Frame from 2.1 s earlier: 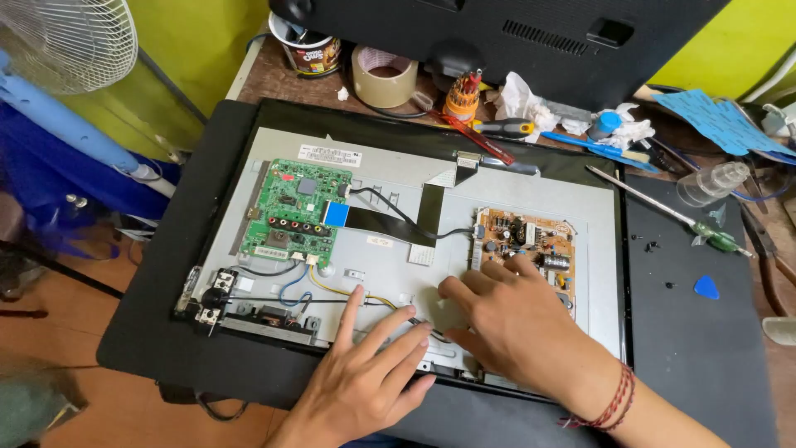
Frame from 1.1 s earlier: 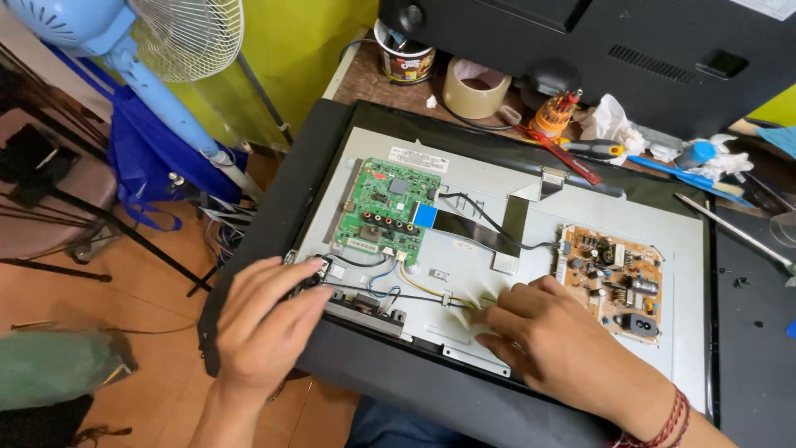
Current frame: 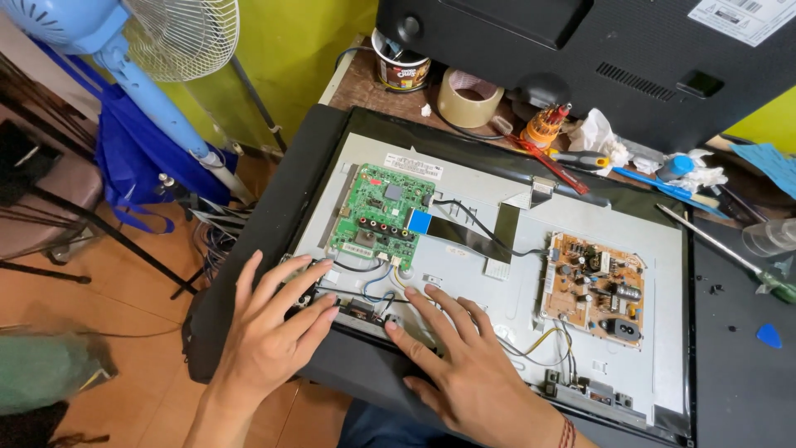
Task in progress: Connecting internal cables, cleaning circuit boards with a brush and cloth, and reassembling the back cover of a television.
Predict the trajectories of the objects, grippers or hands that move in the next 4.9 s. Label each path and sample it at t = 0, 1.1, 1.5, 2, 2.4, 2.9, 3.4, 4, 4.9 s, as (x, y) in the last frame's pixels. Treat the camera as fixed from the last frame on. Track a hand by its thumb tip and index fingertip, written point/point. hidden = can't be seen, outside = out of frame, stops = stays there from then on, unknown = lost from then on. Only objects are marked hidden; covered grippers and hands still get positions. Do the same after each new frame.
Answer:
black connector cable: (490, 233) (490, 233) (495, 243) (483, 244) (481, 236) (489, 244) (489, 246) (460, 224) (460, 224)
left hand: (335, 306)/(333, 302) (469, 205)/(484, 197) (472, 210)/(474, 214) (469, 211)/(470, 213) (461, 210)/(460, 218) (473, 204)/(478, 208) (489, 218)/(478, 230) (581, 298)/(547, 292) (539, 205)/(527, 218)
right hand: (405, 382)/(386, 321) (649, 273)/(637, 265) (592, 260)/(582, 246) (530, 260)/(529, 248) (534, 232)/(529, 224) (539, 253)/(533, 242) (640, 225)/(640, 242) (643, 255)/(637, 296) (605, 189)/(598, 185)

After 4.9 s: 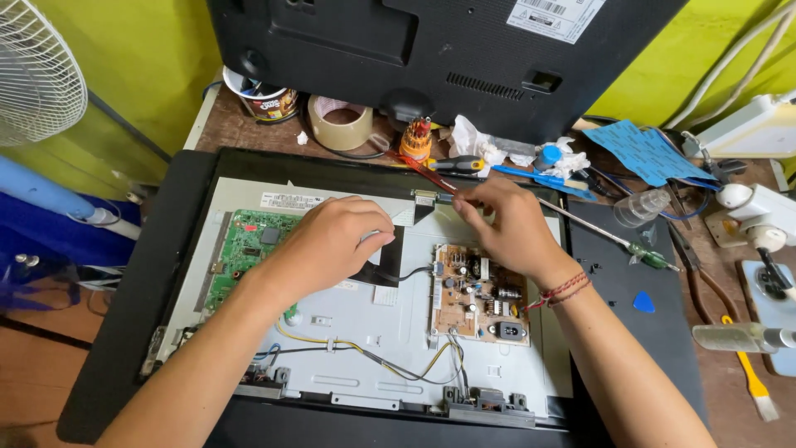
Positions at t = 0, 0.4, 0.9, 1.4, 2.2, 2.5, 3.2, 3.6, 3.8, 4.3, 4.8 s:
red toothbrush: (422, 169) (421, 168) (419, 169) (485, 164) (544, 304) (564, 314) (560, 317) (553, 313) (564, 318) (547, 307) (535, 311)
left hand: (391, 233)/(386, 246) (373, 201)/(378, 207) (383, 229)/(390, 224) (426, 285)/(423, 256) (469, 320)/(459, 272) (463, 327)/(458, 275) (461, 330)/(458, 277) (459, 330)/(458, 275) (461, 329)/(456, 274) (460, 328)/(456, 273) (463, 341)/(459, 275)
right hand: (459, 202)/(454, 198) (450, 187)/(446, 174) (444, 184)/(434, 166) (516, 194)/(519, 197) (550, 304)/(583, 295) (568, 315)/(603, 310) (564, 321)/(600, 314) (558, 316)/(594, 310) (564, 323)/(600, 317) (549, 312)/(586, 304) (540, 315)/(573, 307)

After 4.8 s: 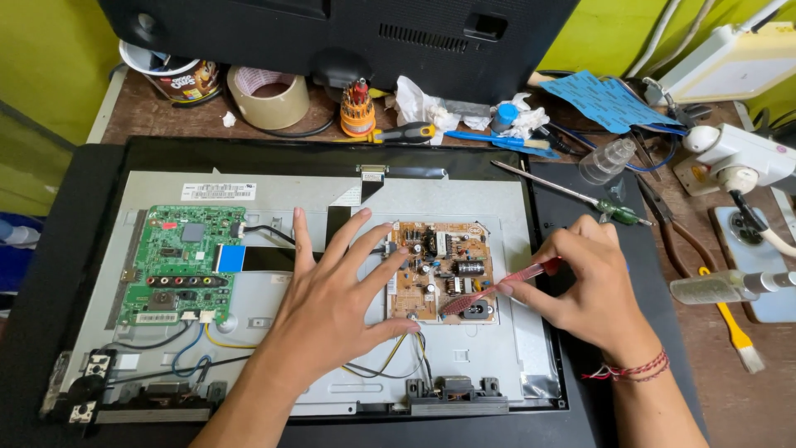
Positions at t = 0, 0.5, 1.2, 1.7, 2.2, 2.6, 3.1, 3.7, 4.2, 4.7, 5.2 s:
red toothbrush: (500, 286) (484, 293) (461, 290) (456, 295) (449, 309) (458, 294) (470, 295) (459, 296) (488, 294) (542, 289) (524, 289)
left hand: (418, 329)/(406, 254) (415, 333)/(405, 252) (411, 341)/(400, 250) (411, 343)/(402, 251) (407, 345)/(400, 250) stops
right hand: (504, 290)/(540, 278) (490, 300)/(529, 286) (476, 298)/(509, 288) (466, 304)/(503, 299) (463, 314)/(497, 307) (472, 300)/(512, 299) (482, 304)/(519, 297) (474, 304)/(509, 300) (504, 300)/(539, 296) (556, 294)/(595, 299) (537, 296)/(569, 296)

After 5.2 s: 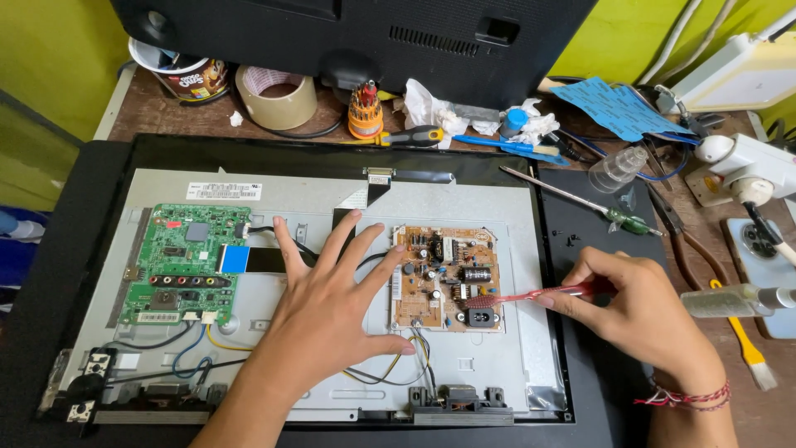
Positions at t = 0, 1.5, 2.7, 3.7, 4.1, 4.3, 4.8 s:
red toothbrush: (532, 295) (541, 272) (480, 235) (461, 211) (459, 202) (447, 223) (452, 203)
right hand: (546, 303)/(578, 303) (562, 281)/(592, 300) (504, 247)/(504, 248) (482, 213)/(485, 217) (480, 206)/(495, 209) (466, 227)/(464, 221) (474, 208)/(483, 205)

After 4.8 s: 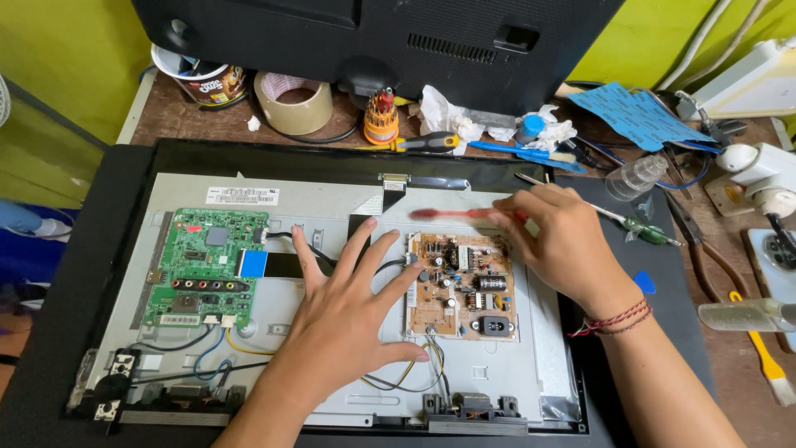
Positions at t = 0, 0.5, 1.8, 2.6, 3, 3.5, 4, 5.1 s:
red toothbrush: (470, 213) (470, 234) (485, 220) (501, 220) (519, 214) (545, 242) (559, 241) (552, 322)
right hand: (492, 219)/(501, 216) (495, 238)/(495, 235) (510, 227)/(514, 225) (525, 226)/(530, 222) (541, 219)/(546, 217) (565, 246)/(562, 253) (583, 246)/(583, 250) (584, 336)/(576, 326)

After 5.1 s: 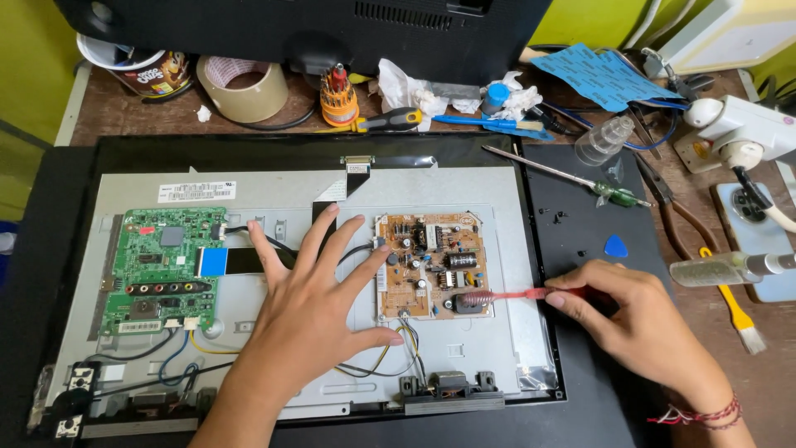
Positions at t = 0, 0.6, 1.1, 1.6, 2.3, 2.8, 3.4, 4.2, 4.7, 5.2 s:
red toothbrush: (522, 294) (523, 297) (541, 277) (515, 296) (501, 271) (513, 273) (410, 164) (205, 121) (227, 127) (227, 127)
left hand: (400, 341)/(389, 252) (399, 340)/(391, 250) (400, 344)/(389, 252) (399, 343)/(385, 253) (401, 343)/(388, 250) (398, 342)/(385, 254) (377, 291)/(356, 298) (283, 257)/(296, 275) (319, 253)/(296, 275) (371, 278)/(349, 300)
right hand: (553, 305)/(546, 295) (554, 311)/(556, 301) (575, 286)/(578, 278) (544, 303)/(542, 295) (527, 282)/(525, 275) (540, 283)/(541, 277) (451, 173)/(442, 165) (258, 117)/(256, 128) (285, 107)/(346, 156) (516, 207)/(506, 197)

